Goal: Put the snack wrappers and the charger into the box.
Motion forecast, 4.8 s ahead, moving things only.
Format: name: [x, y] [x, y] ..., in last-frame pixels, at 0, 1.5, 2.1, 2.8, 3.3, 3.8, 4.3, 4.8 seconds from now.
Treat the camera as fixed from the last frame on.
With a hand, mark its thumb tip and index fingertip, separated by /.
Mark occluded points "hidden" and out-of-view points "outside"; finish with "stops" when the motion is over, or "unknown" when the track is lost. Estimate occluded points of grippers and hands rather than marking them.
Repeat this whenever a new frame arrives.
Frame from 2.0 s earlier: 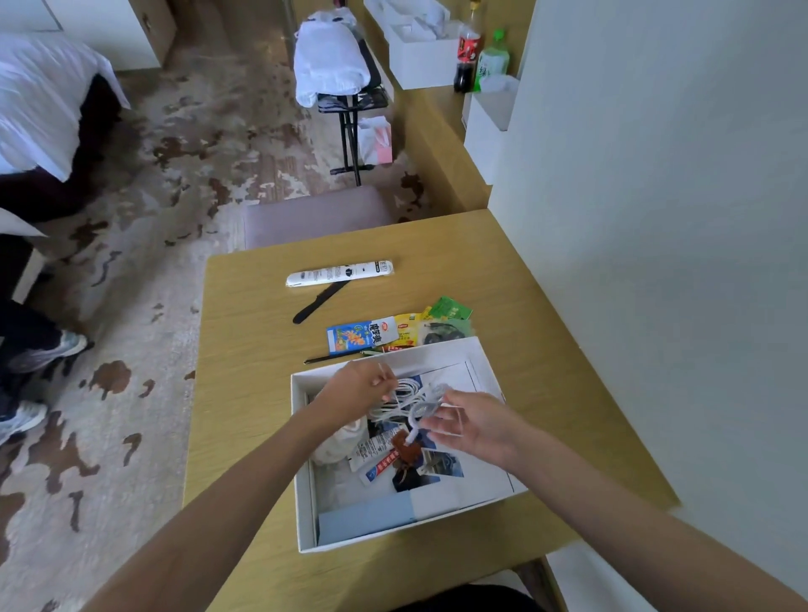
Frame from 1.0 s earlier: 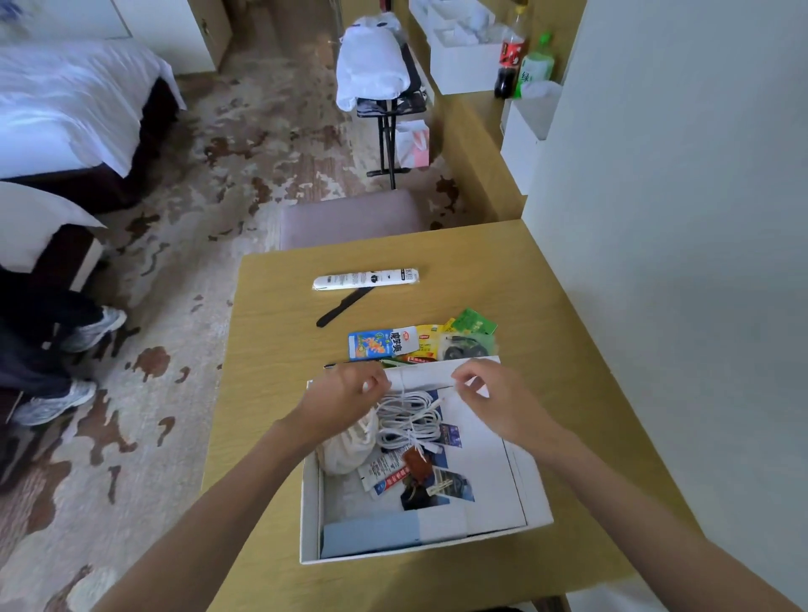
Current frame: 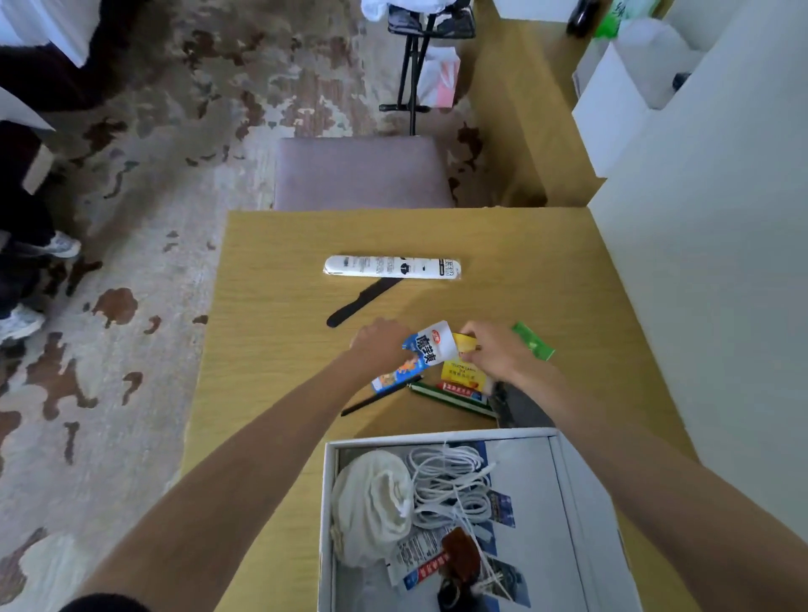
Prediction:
blue and white snack packet: [417, 355] outside [451, 581] [423, 586] stops
yellow Lipton tea bag: [465, 342] [501, 602] [545, 565] [554, 604] stops
small toothpaste tube: [463, 391] [463, 391] [463, 391] [463, 391] [463, 391] [463, 391] [480, 375] [452, 483]
black charger in clear bag: [518, 406] [518, 406] [518, 406] [518, 406] [518, 406] [527, 393] [577, 400] [605, 530]
left hand: [413, 352]/[403, 339] outside [425, 579]/[438, 551] [414, 506]/[429, 509] [432, 386]/[438, 387] [451, 387]/[451, 381] [471, 375]/[463, 366] [437, 512]/[430, 489]
right hand: [459, 356]/[461, 343] [508, 589]/[504, 598] [548, 544]/[524, 547] [546, 569]/[534, 540] [546, 396]/[548, 361] [527, 415]/[544, 374] [582, 406]/[602, 395] [592, 498]/[597, 466]

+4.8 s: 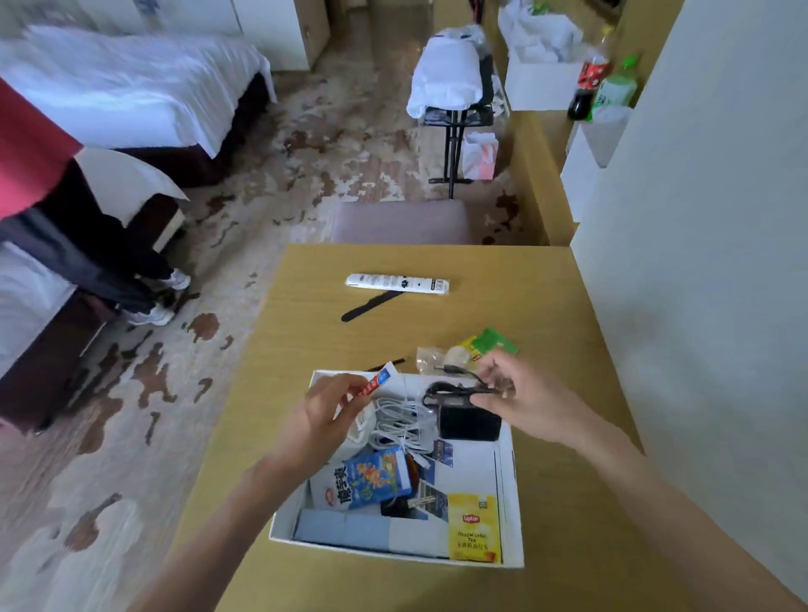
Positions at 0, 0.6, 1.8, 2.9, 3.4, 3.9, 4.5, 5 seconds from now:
blue and white snack packet: [365, 480] [365, 480] [378, 495] [367, 480] stops
small toothpaste tube: [376, 380] [383, 473] [416, 495] [415, 508] stops
black charger in clear bag: [465, 410] [447, 443] [458, 435] stops
black pencil: [389, 363] [389, 363] [389, 363] [382, 362] [394, 338] [364, 428] [373, 506] [366, 508]
round white soap: [457, 357] [457, 357] [457, 357] [451, 362] [468, 328] [457, 458] [438, 479] [423, 482]
left hand: [366, 399]/[366, 389] [370, 470]/[378, 456] [381, 467]/[404, 461] [382, 361]/[380, 356] [398, 338]/[392, 337] [350, 429]/[358, 422] [358, 495]/[376, 490] [353, 494]/[353, 493]
right hand: [468, 400]/[477, 382] [468, 477]/[446, 421] [420, 492]/[421, 494] [448, 370]/[452, 352] [445, 326]/[458, 319] [454, 469]/[441, 444] [429, 494]/[424, 464] [411, 492]/[413, 471]

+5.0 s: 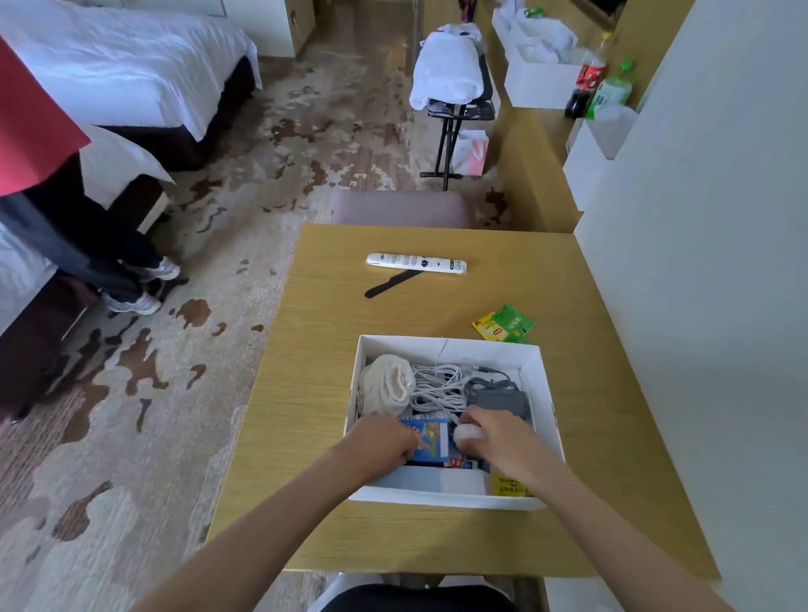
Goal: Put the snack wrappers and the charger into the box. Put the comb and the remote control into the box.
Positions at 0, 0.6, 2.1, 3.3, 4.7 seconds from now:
yellow Lipton tea bag: [490, 327] [490, 327] [499, 311] [496, 467] hidden
green Lipton tea bag: [513, 337] [513, 337] [555, 324] [522, 474] [511, 475]
left hand: [403, 448]/[401, 449] [414, 363]/[405, 376] [487, 296]/[485, 302] [471, 419]/[479, 422] [402, 292]/[397, 283]
right hand: [460, 443]/[458, 426] [551, 337]/[545, 336] [554, 333]/[566, 311] [518, 449]/[508, 443] [514, 338]/[525, 317]

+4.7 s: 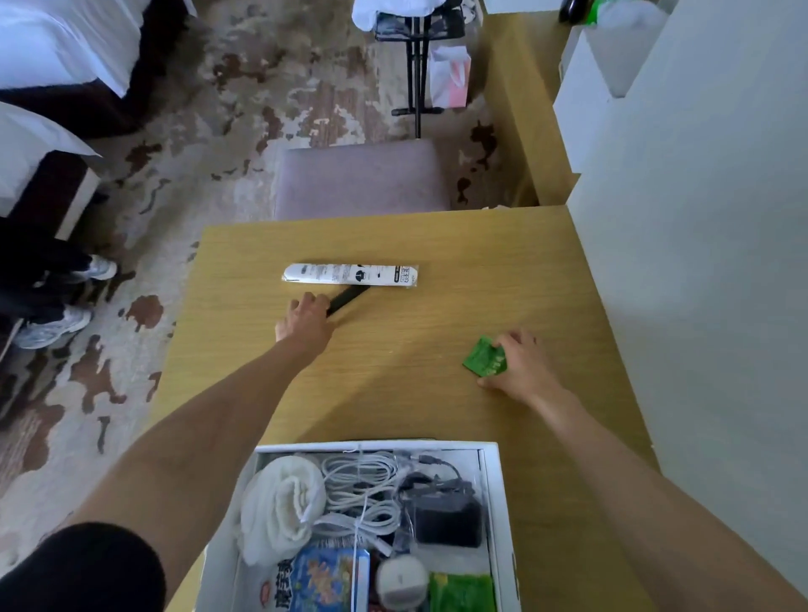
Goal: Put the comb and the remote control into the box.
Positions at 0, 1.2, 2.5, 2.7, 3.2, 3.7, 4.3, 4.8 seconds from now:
green Lipton tea bag: [485, 358] [444, 583] outside stops
black comb: [341, 300] [326, 502] outside stops
long white remote-like package: [351, 274] [351, 274] [351, 274] [351, 274] [351, 274] [356, 289] [351, 345] [402, 387]
left hand: [329, 322]/[324, 307] [310, 530]/[308, 531] [280, 588]/[286, 580] [297, 531]/[313, 528] [293, 332]/[304, 327] [335, 306]/[338, 273] [327, 358]/[339, 339] [269, 450]/[272, 445]
right hand: [480, 380]/[495, 344] [459, 601]/[408, 541] [393, 582]/[385, 573] [366, 577]/[361, 574] [380, 346]/[372, 348] [423, 343]/[414, 345] [386, 345]/[385, 335] [454, 439]/[463, 448]

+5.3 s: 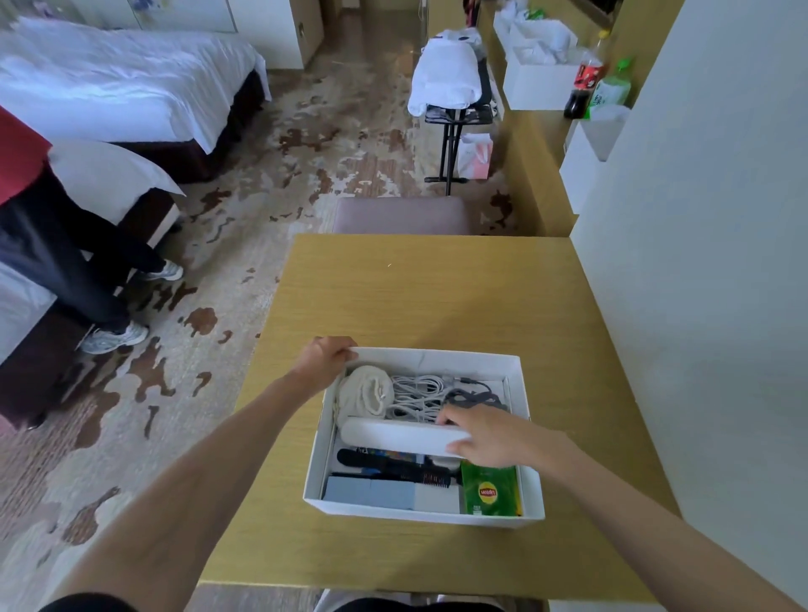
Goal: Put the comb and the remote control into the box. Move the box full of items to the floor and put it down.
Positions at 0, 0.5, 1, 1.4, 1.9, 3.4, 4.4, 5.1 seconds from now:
white cardboard box: [427, 435] [427, 435] [427, 435] [427, 435] [427, 435] [427, 435] [427, 435] [401, 423]
long white remote-like package: [410, 438] [422, 463] [411, 473] [410, 482] [402, 475] stops
green pen: hidden hidden hidden hidden hidden [435, 325] [401, 431] [401, 431]
left hand: [348, 353]/[354, 359] [345, 352]/[352, 359] [345, 353]/[352, 360] [344, 352]/[353, 359] [350, 356]/[358, 360] [356, 353]/[361, 369] [329, 428]/[324, 419] [297, 425]/[296, 430]
right hand: [447, 446]/[438, 429] [445, 464]/[434, 453] [429, 474]/[407, 451] [420, 463]/[410, 449] [439, 323]/[438, 323] [442, 328]/[446, 328] [433, 429]/[427, 428] [487, 415]/[480, 413]

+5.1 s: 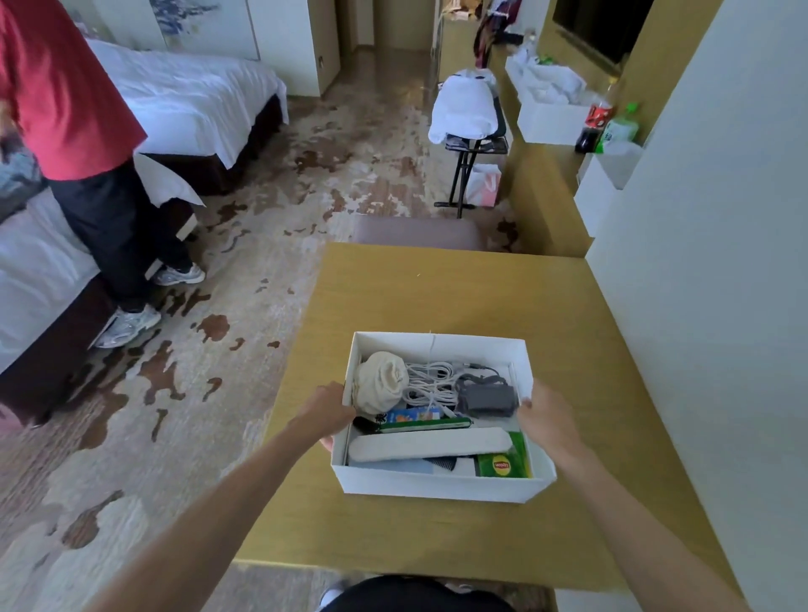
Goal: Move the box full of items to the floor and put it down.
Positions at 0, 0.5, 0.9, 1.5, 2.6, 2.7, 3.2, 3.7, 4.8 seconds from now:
white cardboard box: [441, 416] [305, 393] [186, 435] outside outside hidden hidden hidden outside
left hand: [349, 411]/[347, 415] [206, 412]/[207, 410] [74, 506]/[73, 500] outside unknown
right hand: [527, 408]/[520, 407] [389, 369]/[388, 358] [278, 374]/[272, 370] outside outside unknown

